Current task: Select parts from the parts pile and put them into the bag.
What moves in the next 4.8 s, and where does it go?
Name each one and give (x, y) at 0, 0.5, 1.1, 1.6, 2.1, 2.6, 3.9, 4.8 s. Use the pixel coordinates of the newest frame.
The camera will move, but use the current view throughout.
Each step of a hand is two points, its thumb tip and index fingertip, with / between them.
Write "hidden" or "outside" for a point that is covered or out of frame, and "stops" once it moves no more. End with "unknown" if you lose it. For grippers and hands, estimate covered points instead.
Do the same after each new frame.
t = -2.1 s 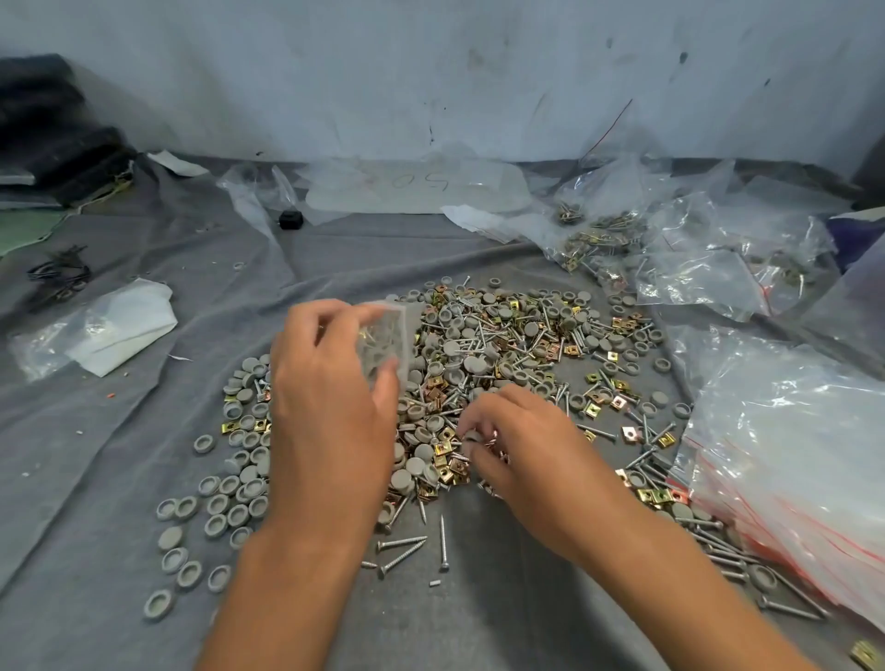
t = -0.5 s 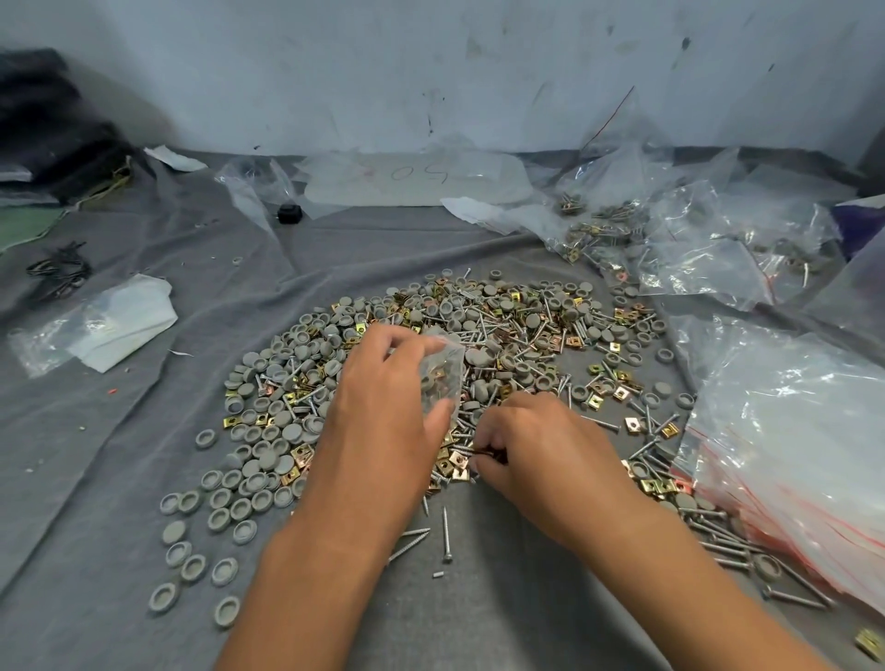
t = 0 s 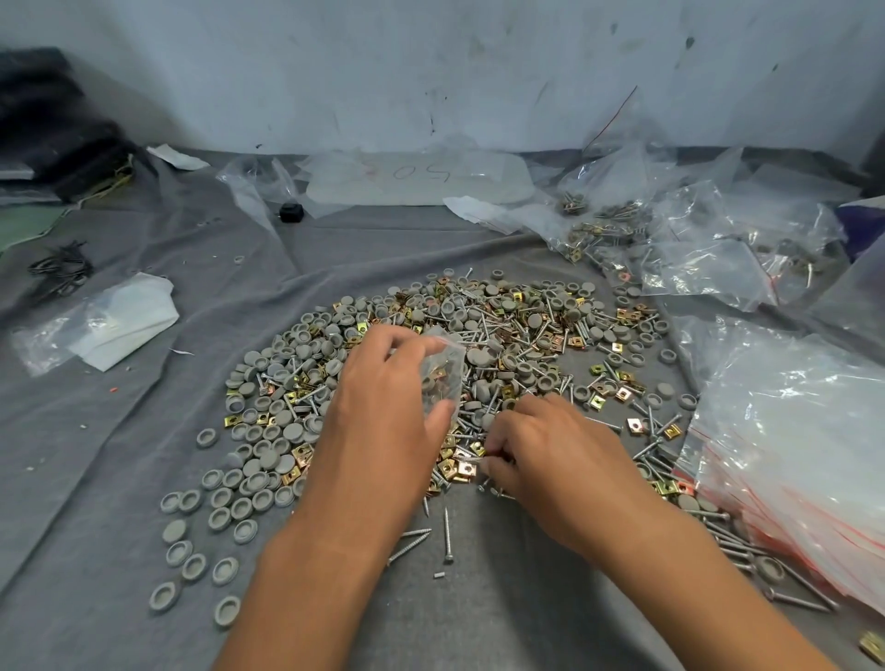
small clear zip bag of parts: (441, 374) (444, 373) (411, 324) (393, 346) (437, 372) (449, 381) (400, 349) (447, 380)
pinch of silver screws: hidden (484, 374) (540, 306) (497, 362) (447, 357) (450, 376) hidden hidden
left hand: (458, 397)/(448, 330) (465, 403)/(451, 333) (442, 357)/(415, 288) (423, 369)/(402, 305) (467, 398)/(450, 325) (461, 404)/(466, 336) (405, 367)/(407, 306) (459, 406)/(459, 342)
right hand: (473, 441)/(489, 442) (497, 383)/(499, 388) (552, 311)/(562, 304) (502, 361)/(500, 364) (468, 364)/(468, 356) (478, 370)/(474, 341) (409, 473)/(399, 451) (463, 378)/(454, 339)

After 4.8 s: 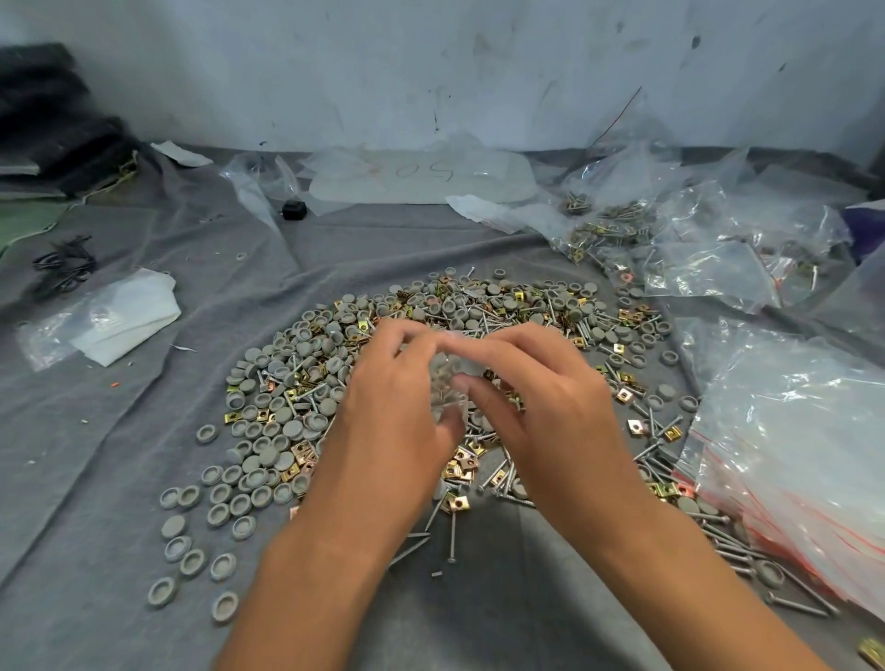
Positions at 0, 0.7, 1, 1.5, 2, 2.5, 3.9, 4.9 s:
pinch of silver screws: hidden (498, 474) (492, 470) (484, 375) (467, 380) hidden hidden hidden
left hand: (458, 405)/(459, 341) (466, 401)/(464, 333) (464, 401)/(463, 332) (473, 404)/(467, 335) (483, 403)/(480, 337) (475, 401)/(475, 340) (477, 402)/(470, 333) (479, 405)/(471, 333)
right hand: (462, 376)/(454, 337) (504, 472)/(484, 457) (499, 457)/(496, 459) (497, 382)/(489, 368) (477, 391)/(476, 368) (488, 449)/(480, 425) (467, 491)/(469, 479) (504, 401)/(504, 406)

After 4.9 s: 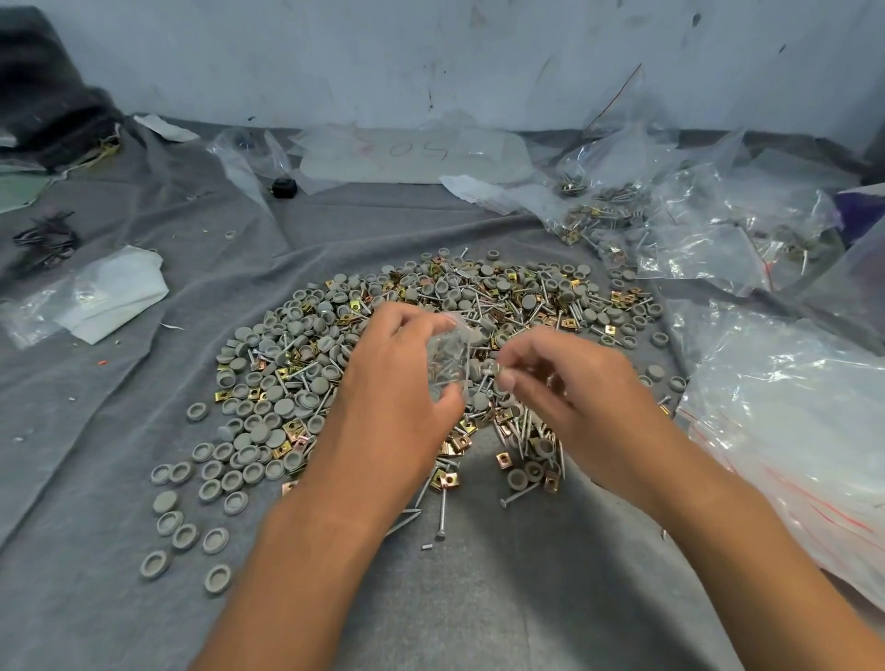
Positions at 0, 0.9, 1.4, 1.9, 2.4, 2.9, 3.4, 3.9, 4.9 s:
pinch of brass clip nuts: hidden hidden hidden (472, 434) (462, 357) (452, 360) hidden hidden hidden
left hand: (470, 382)/(463, 310) (464, 379)/(459, 309) (455, 374)/(453, 305) (456, 376)/(451, 308) (472, 380)/(461, 312) (464, 378)/(461, 316) (457, 380)/(455, 314) (450, 378)/(454, 313) (457, 379)/(455, 311)
right hand: (496, 378)/(495, 383) (493, 449)/(481, 433) (457, 439)/(453, 433) (458, 431)/(449, 425) (470, 356)/(461, 337) (457, 365)/(455, 343) (440, 489)/(440, 458) (432, 460)/(434, 459) (485, 417)/(485, 406)

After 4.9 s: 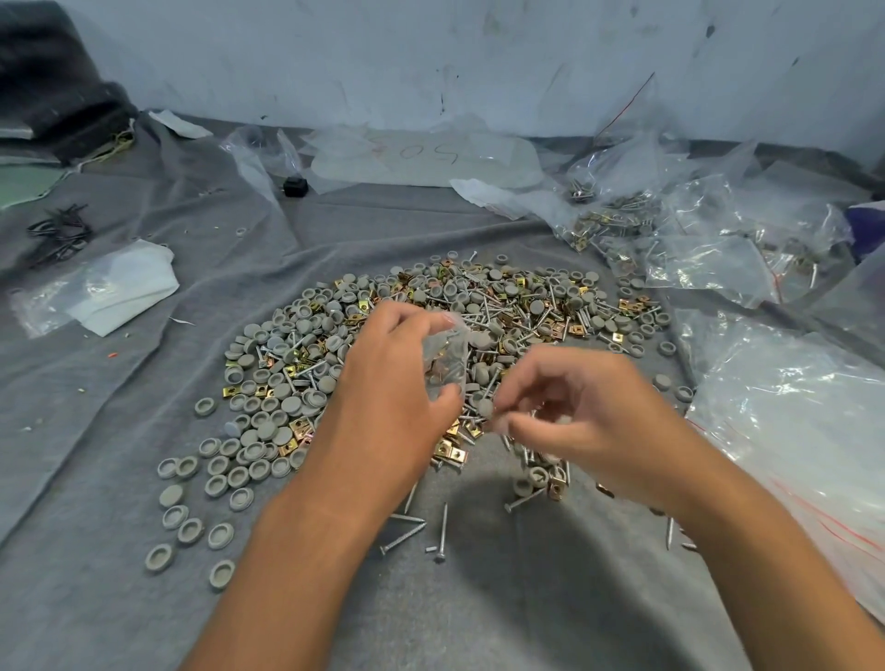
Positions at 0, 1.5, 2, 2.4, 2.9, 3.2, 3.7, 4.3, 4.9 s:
small clear zip bag of parts: (444, 358) (441, 356) (442, 357) (444, 354) (444, 354) (443, 354) (443, 356) (448, 367) (467, 356)
pinch of brass clip nuts: hidden hidden hidden (446, 457) (446, 457) (446, 457) (448, 455) (476, 341) hidden
left hand: (466, 382)/(466, 315) (451, 379)/(452, 313) (455, 377)/(456, 308) (460, 376)/(460, 306) (459, 376)/(461, 304) (459, 377)/(461, 304) (451, 378)/(458, 307) (471, 392)/(469, 319) (517, 387)/(506, 312)
right hand: (494, 421)/(495, 410) (465, 455)/(452, 456) (437, 484)/(444, 469) (493, 472)/(477, 452) (503, 460)/(480, 449) (505, 451)/(483, 433) (447, 463)/(438, 435) (475, 344)/(481, 326) (509, 328)/(503, 319)

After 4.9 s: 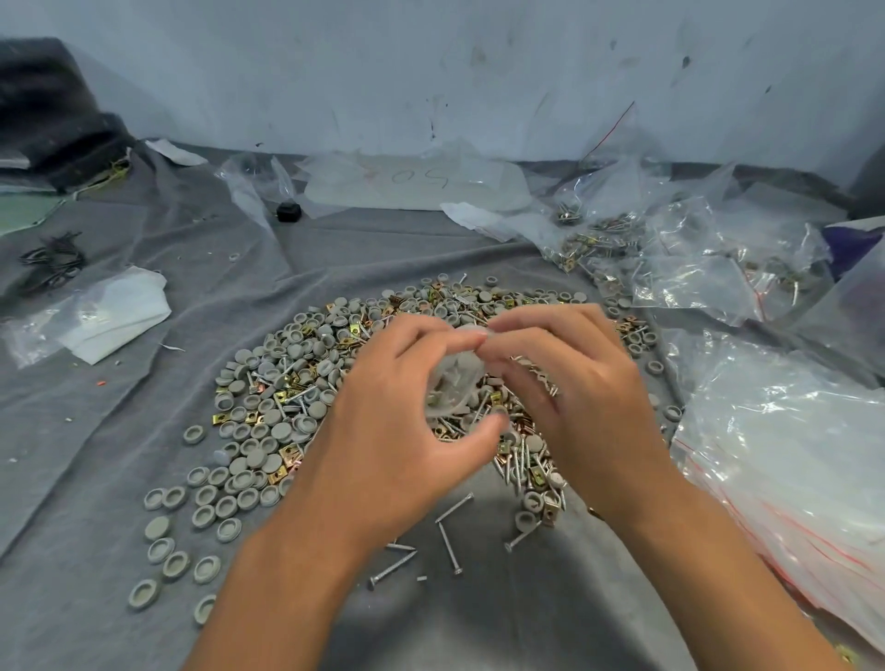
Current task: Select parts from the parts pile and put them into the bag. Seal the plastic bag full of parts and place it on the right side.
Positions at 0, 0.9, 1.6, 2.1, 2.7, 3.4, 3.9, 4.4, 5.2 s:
small clear zip bag of parts: (454, 382) (480, 411) (480, 424) (486, 411) (493, 401) (489, 405) (485, 408) (488, 386) (491, 350)
left hand: (503, 412)/(491, 338) (453, 346)/(433, 306) (494, 371)/(461, 342) (472, 372)/(446, 343) (463, 361)/(421, 335) (464, 364)/(419, 339) (476, 366)/(428, 338) (445, 348)/(374, 335) (465, 351)/(411, 309)
right hand: (495, 353)/(489, 344) (526, 357)/(549, 296) (496, 369)/(518, 322) (510, 372)/(536, 318) (514, 361)/(545, 310) (506, 351)/(542, 309) (489, 370)/(527, 314) (548, 341)/(579, 304) (507, 303)/(512, 275)

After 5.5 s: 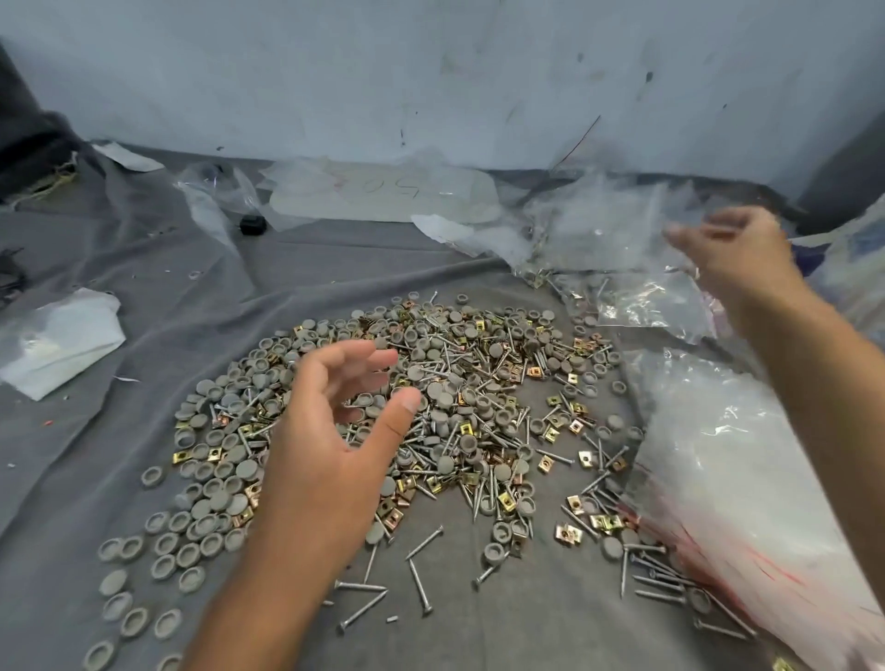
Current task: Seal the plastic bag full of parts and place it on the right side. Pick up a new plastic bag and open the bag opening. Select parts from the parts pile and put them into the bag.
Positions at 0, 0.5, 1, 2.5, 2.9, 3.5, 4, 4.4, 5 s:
small clear zip bag of parts: (608, 235) (582, 274) stops
small clear zip bag: hidden hidden hidden (422, 382) (431, 393) (410, 399) stops
pinch of silver screws: hidden hidden hidden hidden hidden hidden (485, 500) (483, 424) hidden
left hand: (414, 383)/(380, 347) (426, 390)/(400, 358) (431, 399)/(413, 363) (452, 424)/(438, 408) (416, 436)/(418, 417) (409, 427)/(423, 389) (426, 439)/(431, 399) (436, 457)/(434, 402) (437, 455)/(427, 395)
right hand: (659, 226)/(694, 218) (685, 457)/(703, 434) (716, 469)/(712, 423) (445, 396)/(460, 378) (449, 400)/(469, 383) (465, 491)/(480, 458) (488, 499)/(487, 479) (472, 433)/(481, 450) (483, 573)/(479, 539)

